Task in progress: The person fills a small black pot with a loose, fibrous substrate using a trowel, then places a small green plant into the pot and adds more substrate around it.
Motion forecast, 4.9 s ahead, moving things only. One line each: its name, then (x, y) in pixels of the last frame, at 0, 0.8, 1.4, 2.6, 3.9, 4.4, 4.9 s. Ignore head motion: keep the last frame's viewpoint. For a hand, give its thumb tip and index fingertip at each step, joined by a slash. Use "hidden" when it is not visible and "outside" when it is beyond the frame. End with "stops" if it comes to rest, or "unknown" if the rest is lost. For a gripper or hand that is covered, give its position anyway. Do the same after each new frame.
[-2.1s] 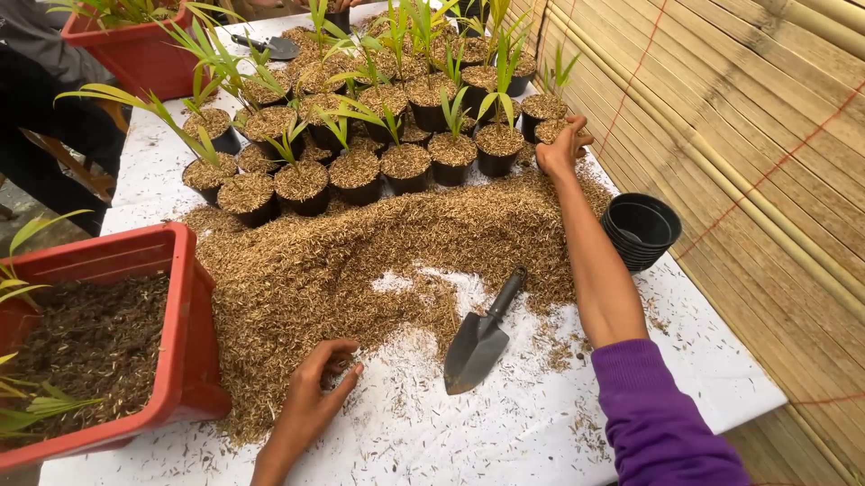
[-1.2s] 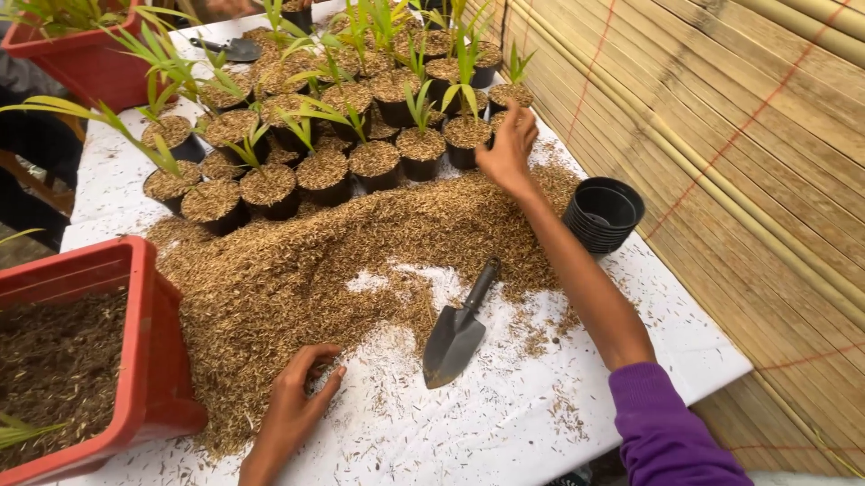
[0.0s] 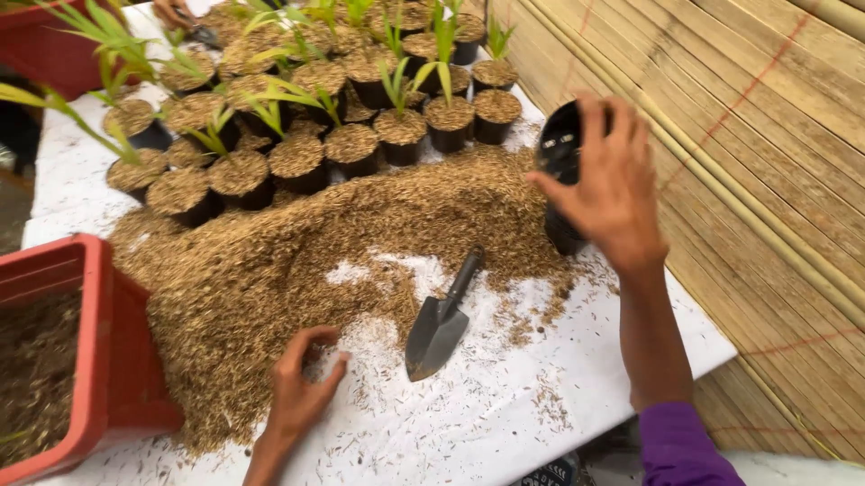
small black plastic pot: (565, 143) (248, 334) (326, 364) (213, 353) (197, 354) (201, 355) (192, 360)
dark hand trowel: (442, 321) (437, 330) (254, 463) (322, 422) (303, 325) (290, 316) (325, 326)
left hand: (348, 359)/(336, 332) (276, 369)/(192, 336) (344, 422)/(242, 352) (237, 379)/(133, 364) (230, 370)/(118, 366) (235, 369)/(119, 364) (226, 375)/(106, 370)
right hand: (526, 179)/(578, 94) (466, 314)/(439, 293) (339, 418)/(340, 407) (359, 420)/(362, 415) (328, 340)/(330, 330) (313, 335)/(311, 321) (372, 329)/(367, 322)

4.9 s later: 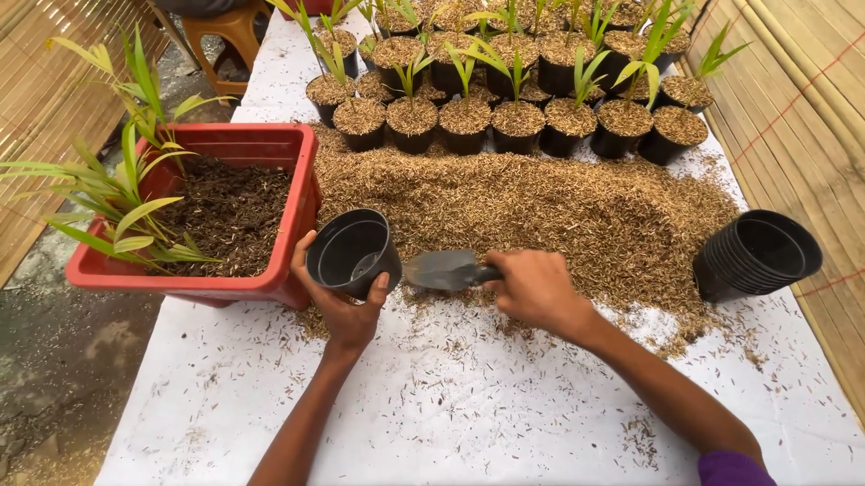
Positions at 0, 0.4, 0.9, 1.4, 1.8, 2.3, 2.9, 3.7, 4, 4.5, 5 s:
small black plastic pot: (353, 254) (354, 254) (359, 254) (353, 255) (347, 259) (369, 269) (451, 322) (406, 290) (356, 264) (348, 265) (345, 268)
dark hand trowel: (454, 271) (429, 257) (431, 247) (449, 288) (408, 278) (419, 269) (419, 281) (386, 251) (480, 234) (413, 297) (402, 269)
left hand: (390, 273)/(310, 233) (391, 273)/(314, 233) (396, 274)/(317, 232) (391, 278)/(308, 234) (386, 285)/(303, 239) (405, 299)/(328, 246) (482, 360)/(429, 287) (449, 321)/(382, 261) (396, 282)/(318, 239) (402, 286)/(314, 242) (399, 280)/(311, 244)
right hand: (495, 290)/(491, 282) (450, 277)/(446, 262) (448, 276)/(445, 260) (493, 302)/(483, 291) (433, 295)/(421, 283) (436, 286)/(427, 271) (469, 300)/(459, 285) (408, 284)/(416, 275) (483, 279)/(481, 264) (447, 318)/(433, 303) (414, 294)/(405, 278)

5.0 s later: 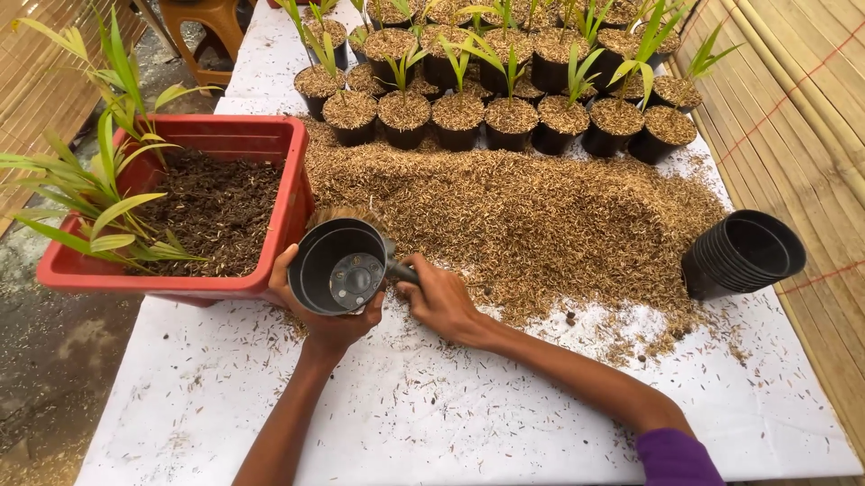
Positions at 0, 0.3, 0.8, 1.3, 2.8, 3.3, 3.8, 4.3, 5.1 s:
small black plastic pot: (339, 267) (336, 264) (343, 263) (370, 270) (472, 273) stops
dark hand trowel: (396, 267) (467, 231) (421, 265) (420, 254) (576, 264) (519, 256) (494, 248) (497, 244) (503, 235)
left hand: (394, 280)/(303, 243) (395, 283)/(301, 241) (398, 280)/(309, 240) (421, 294)/(339, 248) (496, 305)/(449, 244) (511, 305)/(461, 238) stops
right hand: (408, 293)/(399, 276) (475, 275)/(470, 257) (453, 289)/(446, 277) (421, 272)/(417, 253) (610, 283)/(600, 260) (550, 264)/(531, 236) (493, 251)/(493, 236) (489, 244)/(500, 234) (492, 239)/(500, 227)

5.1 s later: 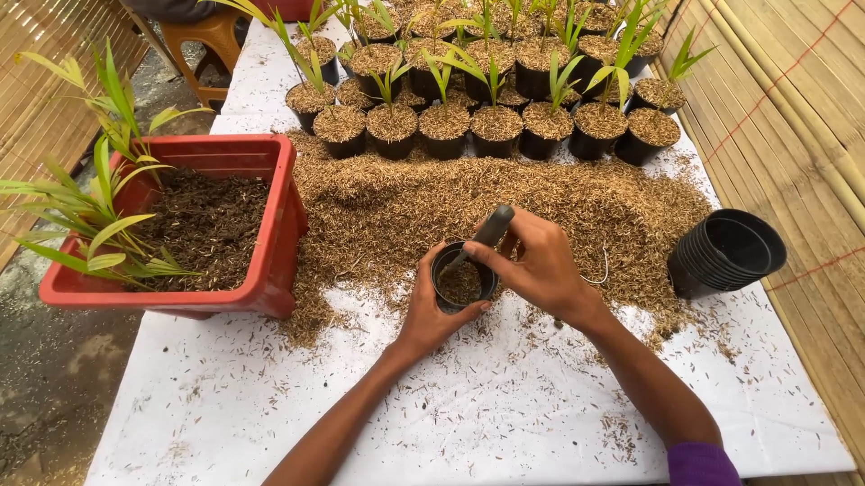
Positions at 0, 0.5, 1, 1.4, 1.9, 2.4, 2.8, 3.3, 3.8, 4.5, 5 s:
dark hand trowel: (484, 243) (479, 251) (488, 241) (484, 245) (485, 247) (484, 247) (476, 261) (481, 257) (480, 259) (481, 260) (480, 249)
right hand: (473, 248)/(481, 236) (471, 254)/(478, 246) (472, 244)/(483, 235) (472, 244)/(484, 238) (476, 243)/(488, 244) (476, 244)/(492, 241) (465, 263)/(479, 262) (474, 254)/(484, 251) (471, 255)/(485, 255) (471, 257)/(487, 254) (471, 249)/(488, 247)

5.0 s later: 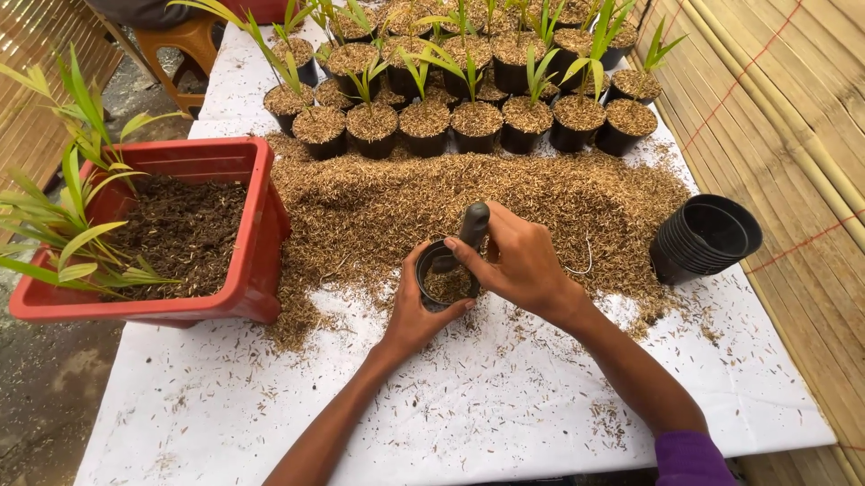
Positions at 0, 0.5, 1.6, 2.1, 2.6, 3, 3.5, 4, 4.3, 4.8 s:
dark hand trowel: (461, 243) (462, 251) (600, 257) (568, 241) (541, 235) (540, 289) (539, 290) stops
thin white string: (589, 262) (589, 262) (589, 262) hidden hidden hidden (521, 221) hidden hidden hidden
right hand: (452, 243)/(469, 241) (448, 254)/(466, 249) (605, 223)/(601, 200) (591, 208)/(588, 179) (574, 199)/(568, 174) (581, 266)/(577, 253) (541, 215)/(542, 214) (545, 170)/(551, 182) (500, 167)/(492, 128) (542, 274)/(537, 252)

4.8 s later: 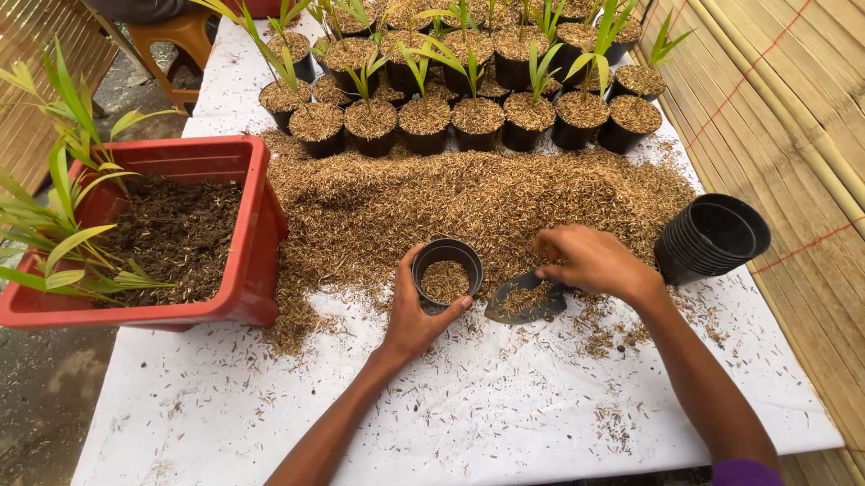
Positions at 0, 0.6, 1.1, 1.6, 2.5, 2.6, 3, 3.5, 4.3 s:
small black plastic pot: (446, 274) (447, 275) (425, 270) (472, 308) (453, 280) (455, 281) (461, 282) stops
dark hand trowel: (535, 293) (538, 291) (538, 336) (536, 261) (513, 255) (508, 255) (507, 257) (500, 253) (486, 252)
left hand: (468, 302)/(420, 246) (472, 310)/(420, 246) (455, 300)/(393, 249) (487, 351)/(456, 270) (480, 310)/(432, 249) (479, 311)/(429, 250) (470, 312)/(438, 250) stops
right hand: (545, 276)/(540, 254) (578, 300)/(560, 262) (576, 339)/(560, 329) (562, 271)/(556, 250) (543, 258)/(538, 242) (541, 259)/(538, 243) (541, 271)/(539, 248) (527, 249)/(521, 220) (486, 247)/(496, 238)

